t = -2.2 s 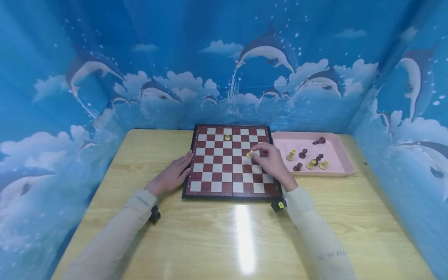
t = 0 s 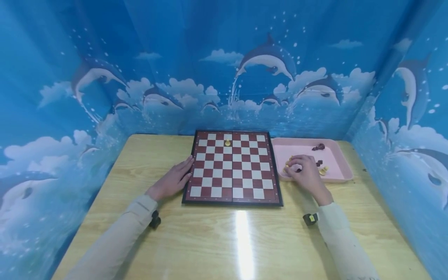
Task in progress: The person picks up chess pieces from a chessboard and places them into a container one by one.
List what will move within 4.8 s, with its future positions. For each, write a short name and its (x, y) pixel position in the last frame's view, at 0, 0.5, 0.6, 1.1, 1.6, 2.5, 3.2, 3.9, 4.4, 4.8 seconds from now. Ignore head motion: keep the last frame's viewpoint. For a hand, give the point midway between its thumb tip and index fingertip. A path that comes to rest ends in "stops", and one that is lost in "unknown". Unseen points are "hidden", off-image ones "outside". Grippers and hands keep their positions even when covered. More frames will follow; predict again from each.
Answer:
light yellow chess pawn: (227, 143) (227, 143) (227, 143) (227, 143) (227, 143) (227, 143) (227, 143) (228, 143) (228, 140) (235, 139)
right hand: (287, 169) (286, 169) (286, 168) (286, 167) (271, 161) (234, 142) (226, 141) (226, 142) (228, 137) (235, 137)

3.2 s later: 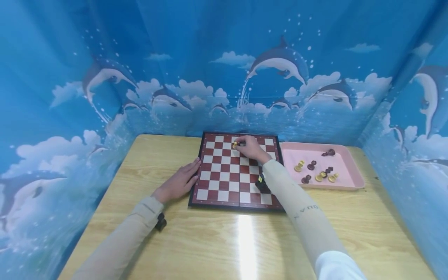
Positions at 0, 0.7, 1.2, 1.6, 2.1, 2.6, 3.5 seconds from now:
light yellow chess pawn: (235, 145) (236, 145) (236, 142) (244, 142) (264, 145) (282, 148) (300, 152)
right hand: (233, 144) (234, 145) (236, 140) (243, 140) (263, 143) (282, 146) (300, 150)

